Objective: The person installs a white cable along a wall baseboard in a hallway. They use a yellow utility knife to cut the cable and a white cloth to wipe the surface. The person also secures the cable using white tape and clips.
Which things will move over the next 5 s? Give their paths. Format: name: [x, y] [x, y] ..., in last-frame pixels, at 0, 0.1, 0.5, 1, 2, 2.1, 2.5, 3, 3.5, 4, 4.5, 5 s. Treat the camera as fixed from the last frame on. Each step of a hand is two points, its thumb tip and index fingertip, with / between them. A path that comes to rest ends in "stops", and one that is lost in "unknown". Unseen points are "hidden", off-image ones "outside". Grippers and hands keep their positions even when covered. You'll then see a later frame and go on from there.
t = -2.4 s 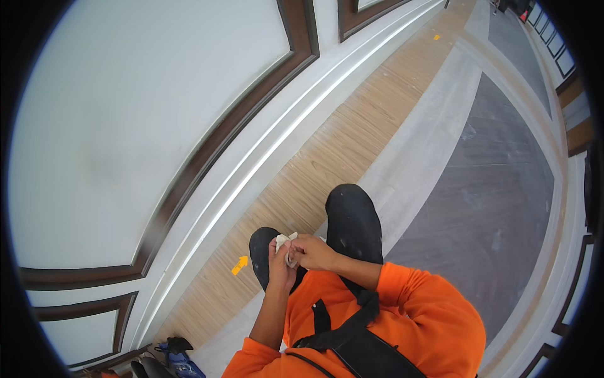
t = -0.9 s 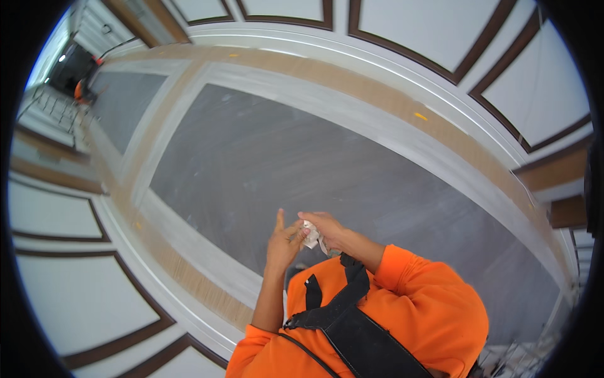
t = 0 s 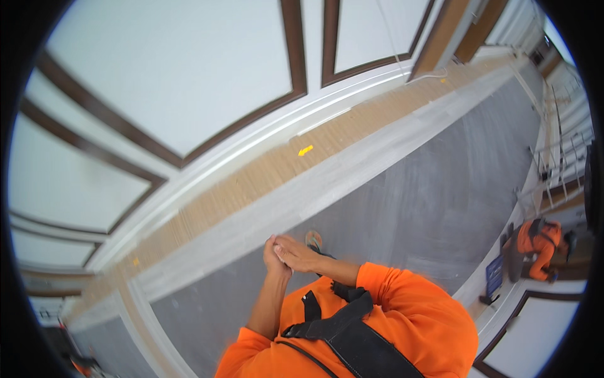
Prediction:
crumpled ball of white masking tape: [278, 251] [278, 228] [308, 142] [318, 114] [317, 114] [316, 117] [309, 126] [315, 117] [318, 113] [318, 113] [317, 113] [313, 116]
left hand: [273, 234]/[284, 234] [270, 210]/[278, 215] [306, 136]/[305, 135] [317, 115]/[320, 113] [319, 115]/[317, 116] [318, 118]/[317, 119] [310, 127]/[310, 127] [317, 117]/[315, 118] [318, 111]/[316, 112] [319, 111]/[317, 112] [317, 113]/[316, 112] [313, 116]/[312, 116]
right hand: [277, 248]/[274, 244] [286, 203]/[273, 213] [318, 131]/[305, 140] [348, 115]/[349, 115] stops

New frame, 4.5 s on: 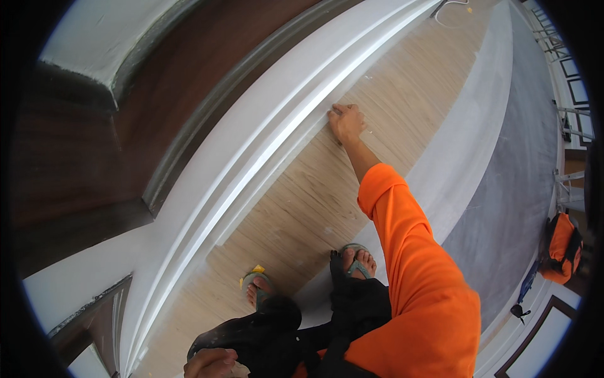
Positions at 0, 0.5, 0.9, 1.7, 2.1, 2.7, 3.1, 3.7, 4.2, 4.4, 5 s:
crumpled ball of white masking tape: [238, 370] [231, 367] [232, 368] [231, 370] [229, 366] stops
left hand: [238, 377]/[233, 363] [230, 373]/[227, 360] [227, 375]/[223, 359] outside/[224, 359] [226, 375]/[221, 355] [227, 377]/[222, 361] [225, 377]/[221, 359] [226, 377]/[220, 358] [223, 375]/[217, 354] [221, 373]/[215, 353] [222, 377]/[216, 358]
right hand: [333, 113]/[336, 108] [332, 111]/[334, 110] [330, 125]/[329, 122] [339, 114]/[336, 108] [337, 115]/[336, 111] [336, 119]/[335, 111] [336, 117]/[336, 110] [336, 116]/[336, 111] [335, 114]/[334, 111] [336, 115]/[334, 114] [336, 110]/[337, 109]

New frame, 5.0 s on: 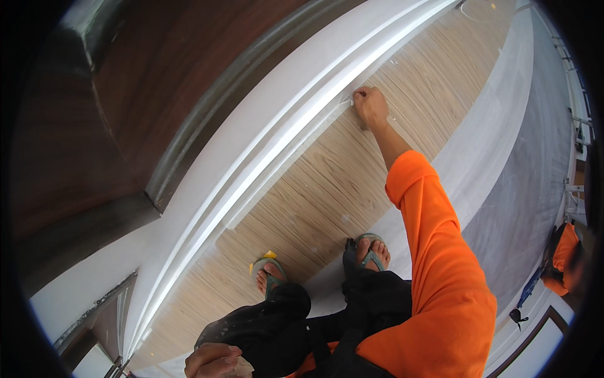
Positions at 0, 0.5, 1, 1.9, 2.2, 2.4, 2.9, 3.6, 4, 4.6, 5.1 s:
crumpled ball of white masking tape: [240, 369] [238, 368] [241, 370] outside outside outside [239, 358] [225, 307] outside hidden hidden
strip of white masking tape: [286, 163] [286, 163] [284, 166] [270, 190] [265, 194] [268, 187] [257, 237] [193, 277] hidden hidden hidden
left hand: [235, 377]/[229, 359] [232, 369]/[229, 358] outside/[227, 362] outside outside outside [264, 254]/[257, 231] [199, 338]/[201, 278] outside unknown
right hand: [357, 95]/[358, 93] [356, 98]/[358, 95] [353, 102]/[353, 105] [331, 145]/[331, 141] [315, 166]/[319, 161] [297, 208]/[305, 195] [293, 331]/[285, 320] [210, 266]/[214, 284] outside unknown

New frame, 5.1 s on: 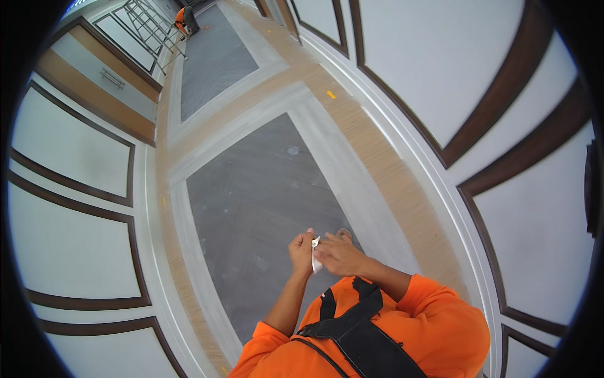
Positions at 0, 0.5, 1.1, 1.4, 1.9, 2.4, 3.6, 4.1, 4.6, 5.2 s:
crumpled ball of white masking tape: [315, 251] [278, 140] [304, 68] [307, 74] [314, 76] [320, 77] [317, 86] [317, 87] [326, 86] [335, 83]
strip of white masking tape: [389, 146] [389, 146] [389, 146] [389, 146] [389, 146] [389, 146] [387, 144] [383, 133] [380, 134] [356, 105]
left hand: [309, 230]/[314, 241] [277, 127]/[280, 128] [301, 65]/[309, 68] [309, 69]/[309, 75] [327, 73]/[326, 76] [323, 79]/[324, 79] [320, 87]/[324, 86] [319, 88]/[319, 88] [327, 87]/[329, 87] [335, 82]/[342, 84]
right hand: [314, 253]/[320, 252] [273, 115]/[274, 115] [301, 60]/[305, 65] [308, 69]/[310, 74] [354, 114]/[359, 110] [365, 116]/[367, 119] [365, 128]/[366, 132] [354, 121]/[355, 124] [350, 124]/[351, 128] [339, 91]/[341, 94]

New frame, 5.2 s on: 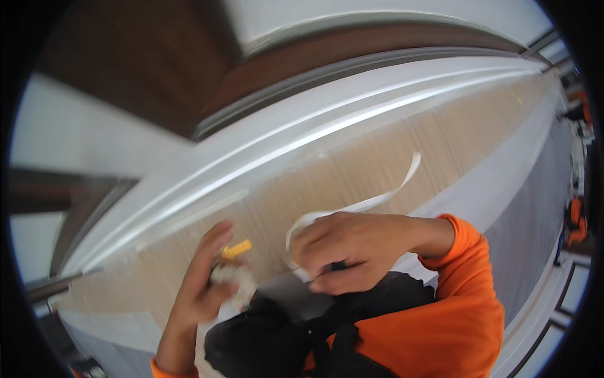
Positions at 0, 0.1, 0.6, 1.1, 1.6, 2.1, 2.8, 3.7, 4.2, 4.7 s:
crumpled ball of white masking tape: [234, 282] [226, 280] [186, 287] [190, 266] [241, 286] [262, 295] [226, 292] [178, 320] [138, 340] hidden
strip of white masking tape: [368, 203] [290, 228] [198, 283] [200, 295] hidden hidden hidden hidden hidden hidden
strip of white masking tape: [192, 218] [192, 218] [192, 218] [192, 218] [192, 218] [192, 218] [185, 227] [207, 297] [207, 328] hidden
left hand: [232, 283]/[232, 241] [209, 257]/[229, 229] [171, 284]/[174, 275] [198, 275]/[217, 256] [225, 264]/[237, 271] [252, 272]/[262, 279] [201, 279]/[218, 266] [194, 325]/[190, 326] [126, 367]/[116, 345] unknown
right hand: [323, 292]/[336, 280] [246, 290]/[256, 276] [187, 260]/[195, 269] [165, 264]/[167, 257] [247, 217]/[248, 217] [260, 188]/[263, 191] [210, 289]/[210, 288] [180, 304]/[186, 312] [143, 318]/[157, 336] unknown

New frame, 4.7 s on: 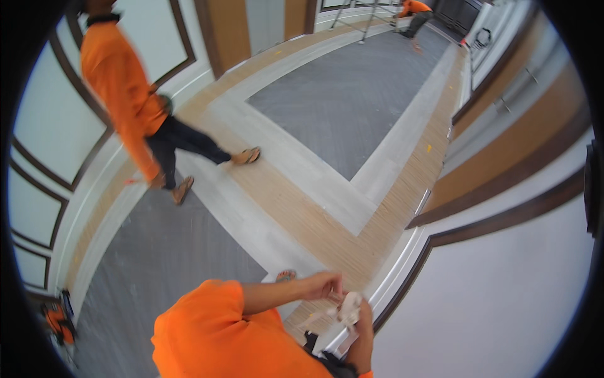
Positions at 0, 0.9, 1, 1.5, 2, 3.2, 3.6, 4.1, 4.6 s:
crumpled ball of white masking tape: [350, 307] [338, 154] [345, 145] [351, 93] [314, 77] [323, 56] [356, 30] [359, 28] [393, 32]
strip of white masking tape: [327, 314] [349, 187] [350, 174] hidden hidden hidden hidden hidden hidden
left hand: [340, 277]/[342, 289] [331, 146]/[336, 150] [340, 133]/[344, 136] [355, 87]/[338, 78] [300, 80]/[316, 77] [320, 50]/[321, 54] [354, 27]/[355, 30] [358, 25]/[358, 29] [392, 30]/[392, 32]
right hand: [357, 297]/[345, 300] [352, 149]/[345, 147] [368, 124]/[359, 128] [353, 79]/[337, 87] [310, 60]/[305, 70] [387, 88]/[386, 97] [375, 104]/[371, 110] [397, 76]/[396, 81] [414, 75]/[412, 79]

